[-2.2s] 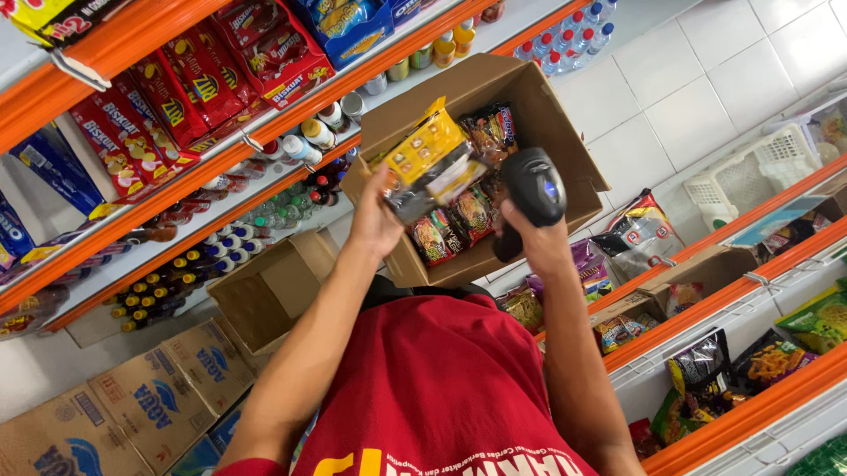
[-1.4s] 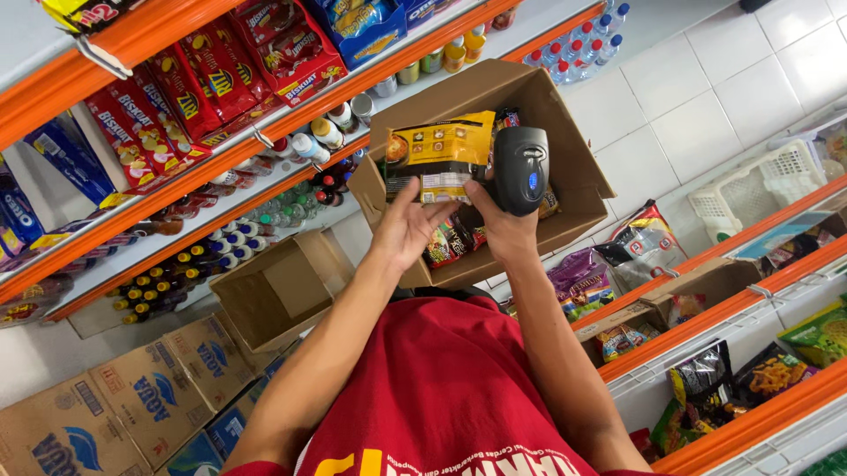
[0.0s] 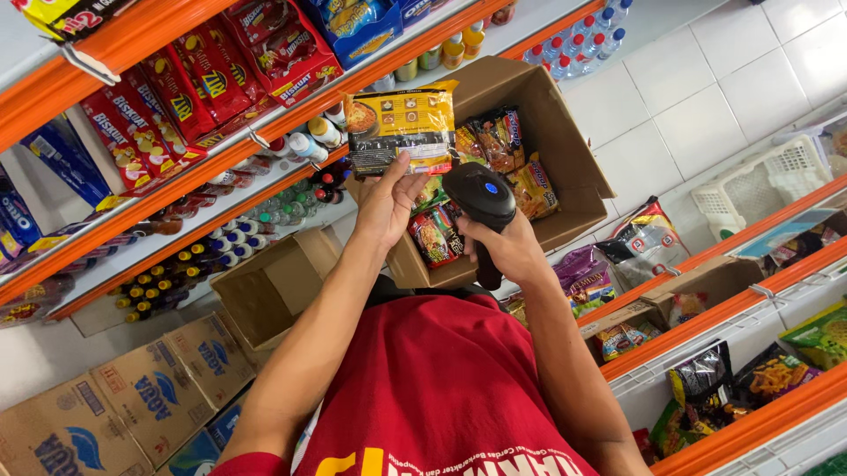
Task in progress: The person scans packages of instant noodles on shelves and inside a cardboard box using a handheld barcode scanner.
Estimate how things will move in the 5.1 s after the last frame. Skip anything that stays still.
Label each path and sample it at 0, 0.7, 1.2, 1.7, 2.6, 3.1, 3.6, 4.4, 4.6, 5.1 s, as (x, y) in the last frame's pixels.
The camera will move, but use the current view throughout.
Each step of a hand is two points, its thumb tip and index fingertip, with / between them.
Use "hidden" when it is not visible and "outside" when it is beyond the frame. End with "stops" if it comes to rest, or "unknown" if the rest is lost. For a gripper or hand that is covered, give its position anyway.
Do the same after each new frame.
black handheld barcode scanner: (480, 202) (469, 205) (460, 177) (292, 196) outside outside outside outside outside outside
yellow Sedaap noodle packet: (400, 131) (390, 131) (378, 189) (233, 278) outside outside outside outside outside outside
left hand: (402, 157)/(408, 151) (393, 160)/(397, 154) (391, 227)/(376, 209) (240, 331)/(161, 293) outside outside outside outside outside (4, 136)/(11, 116)
right hand: (458, 222)/(464, 218) (449, 230)/(454, 226) (427, 209)/(445, 158) (280, 250)/(278, 208) outside outside outside outside outside outside

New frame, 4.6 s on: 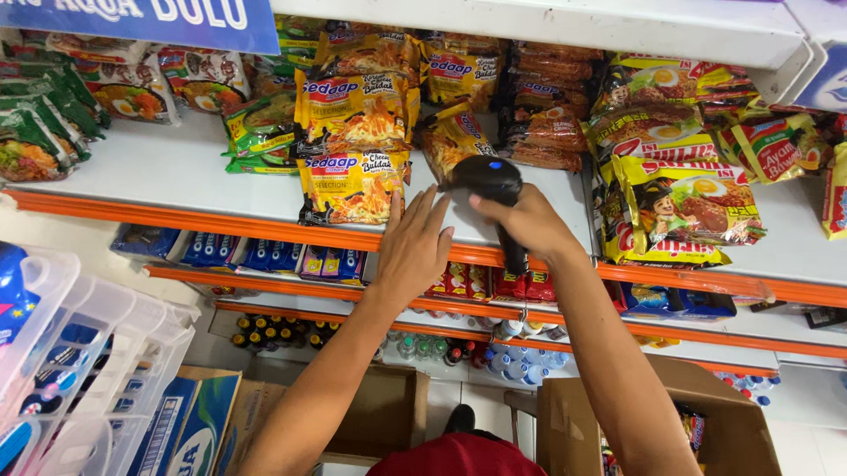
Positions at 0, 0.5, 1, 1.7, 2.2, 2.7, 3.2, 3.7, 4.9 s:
black handheld barcode scanner: (491, 189) (542, 184) (522, 183) (508, 160) (498, 152) (565, 304) (659, 412) (650, 380) (667, 407)
yellow Sedaap noodle packet: (455, 143) (462, 187) (458, 169) (449, 126) (449, 116) hidden hidden hidden hidden
yellow Sedaap noodle packet: (665, 454) (665, 454) (665, 454) (665, 454) (665, 454) (665, 454) (665, 454) (665, 454) (650, 417)
left hand: (451, 229)/(441, 196) (506, 247)/(507, 237) (470, 212)/(480, 182) (470, 190)/(470, 162) (466, 175)/(463, 128) (499, 276)/(506, 263) (586, 411)/(608, 388) (602, 412)/(615, 384) (603, 424)/(609, 414)
right hand: (471, 209)/(475, 208) (522, 189)/(519, 173) (506, 183)/(499, 177) (496, 154)/(488, 151) (491, 139)/(477, 143) (559, 302)/(537, 286) (636, 409)/(636, 408) (626, 385)/(629, 384) (654, 411)/(663, 410)

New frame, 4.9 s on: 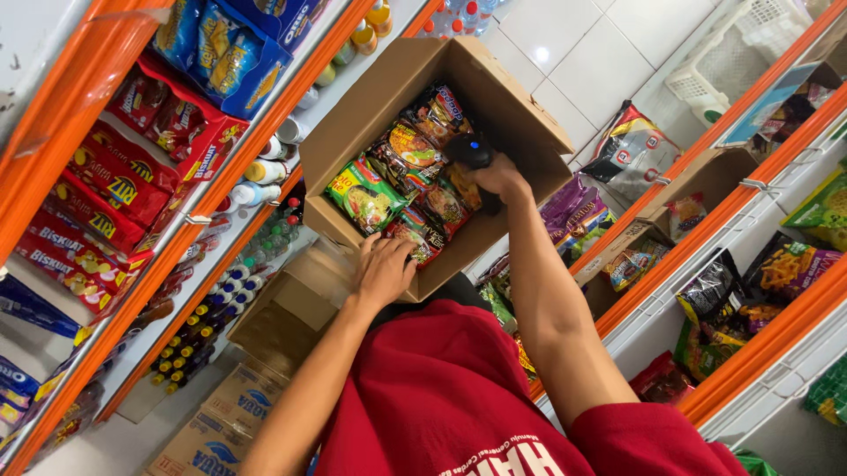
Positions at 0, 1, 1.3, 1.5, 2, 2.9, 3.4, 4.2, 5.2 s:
black handheld barcode scanner: (471, 155) (402, 247) (343, 287) (306, 326) (222, 401) outside outside outside outside
yellow Sedaap noodle packet: (464, 182) (323, 284) (262, 337) (228, 361) (167, 437) outside outside outside outside
left hand: (413, 262)/(414, 245) (305, 302)/(310, 271) (266, 363)/(242, 332) (224, 384)/(228, 361) (192, 457)/(194, 432) outside outside outside outside
right hand: (461, 177)/(475, 156) (381, 279)/(383, 253) (320, 331)/(323, 302) (289, 370)/(287, 327) (229, 442)/(198, 407) outside outside outside outside

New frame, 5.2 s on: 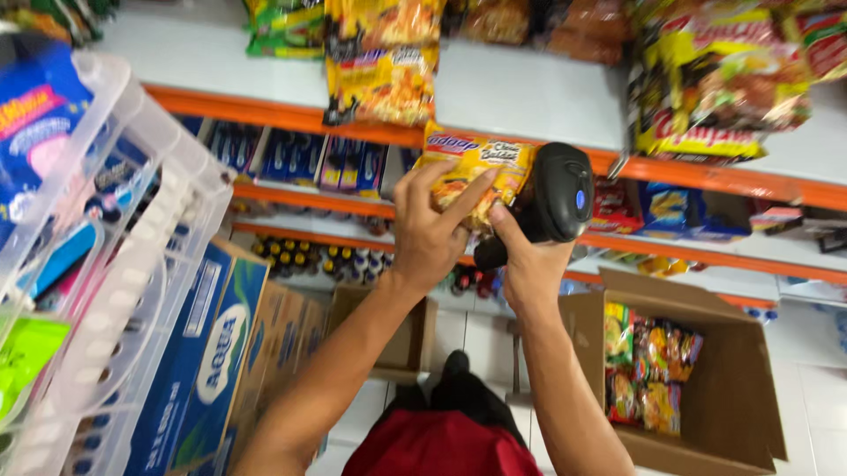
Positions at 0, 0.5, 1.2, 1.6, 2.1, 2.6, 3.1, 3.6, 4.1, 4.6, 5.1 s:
black handheld barcode scanner: (553, 196) (542, 128) (492, 112) (474, 116) (468, 114) (488, 151) (550, 314) (724, 397) (677, 388) (670, 385) (720, 393)
yellow Sedaap noodle packet: (474, 175) (498, 100) (480, 91) (503, 77) (496, 69) (531, 71) stops
yellow Sedaap noodle packet: (660, 407) (660, 407) (660, 407) (660, 407) (660, 407) (660, 407) (660, 407) (650, 398) (642, 389) (635, 383) (687, 396)
yellow Sedaap noodle packet: (384, 22) (384, 22) (401, 18) (405, 19) (400, 24) stops
left hand: (460, 210)/(483, 171) (483, 133)/(519, 95) (394, 68)/(373, 20) (396, 72)/(378, 17) (395, 135)/(381, 99) (390, 149)/(360, 109) (532, 339)/(534, 319) (615, 384)/(621, 360) (627, 381)/(628, 363) (626, 378)/(626, 362) (634, 381)/(647, 354)
right hand: (496, 213)/(529, 183) (544, 151)/(564, 127) (506, 138)/(519, 104) (494, 146)/(494, 110) (488, 144)/(489, 101) (501, 175)/(510, 135) (551, 338)/(569, 311) (702, 388)/(698, 386) (663, 386)/(664, 398) (656, 379)/(654, 387) (707, 390)/(706, 404)

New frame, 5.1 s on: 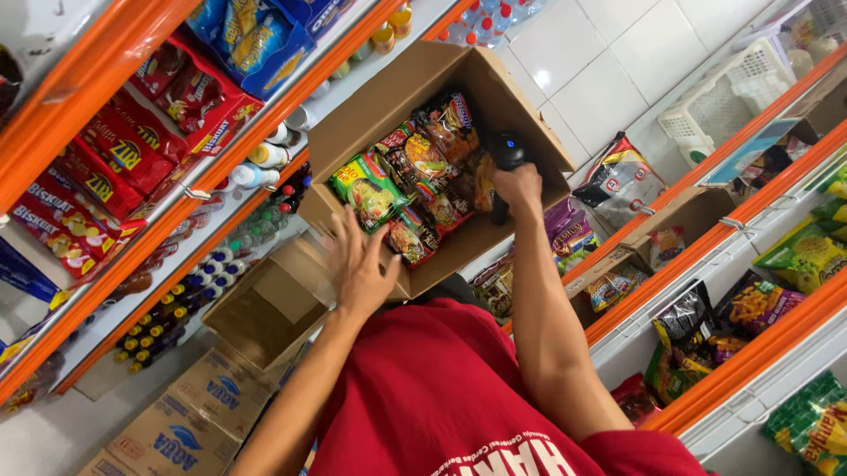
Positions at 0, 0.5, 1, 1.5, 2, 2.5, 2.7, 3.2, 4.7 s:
black handheld barcode scanner: (507, 155) (473, 201) (363, 240) (269, 300) (220, 332) (191, 410) (177, 429) (120, 439) outside
yellow Sedaap noodle packet: (486, 182) (396, 238) (200, 322) (35, 429) outside outside outside outside outside
left hand: (397, 258)/(387, 227) (405, 248)/(393, 202) (261, 301)/(242, 264) (117, 360)/(120, 316) (106, 386)/(105, 348) (28, 425)/(5, 396) (36, 421)/(7, 399) (21, 454)/outside outside
right hand: (491, 168)/(507, 172) (456, 230)/(444, 200) (334, 277)/(339, 254) (241, 343)/(242, 317) (196, 370)/(197, 343) (186, 450)/(198, 435) (175, 469)/(191, 454) outside/(97, 441) outside

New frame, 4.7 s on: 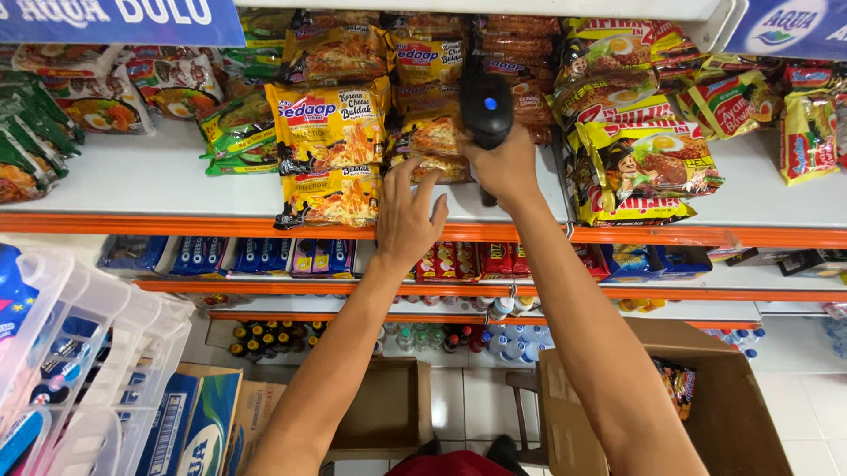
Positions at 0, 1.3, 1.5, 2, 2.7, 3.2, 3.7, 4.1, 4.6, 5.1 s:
black handheld barcode scanner: (486, 112) (471, 185) (547, 278) (646, 384) (634, 344) (672, 359) (738, 376) (740, 383) (751, 392) (758, 394)
green noodle packet: (611, 367) (611, 367) (611, 367) (611, 367) (600, 338) (620, 358) (658, 357) (661, 353) (668, 353) (645, 327)
left hand: (443, 199)/(435, 173) (447, 197)/(447, 177) (490, 245)/(490, 242) (586, 384)/(597, 348) (599, 370)/(606, 335) (630, 382)/(643, 341) (669, 348)/(652, 334) (678, 349)/(666, 338) (682, 353)/(668, 345) (656, 334)/(650, 324)
right hand: (460, 146)/(468, 133) (473, 215)/(483, 191) (537, 302)/(548, 277) (630, 389)/(630, 390) (612, 353)/(620, 351) (652, 367)/(652, 362) (711, 382)/(717, 369) (715, 391)/(720, 377) (722, 391)/(725, 389) (732, 395)/(732, 382)

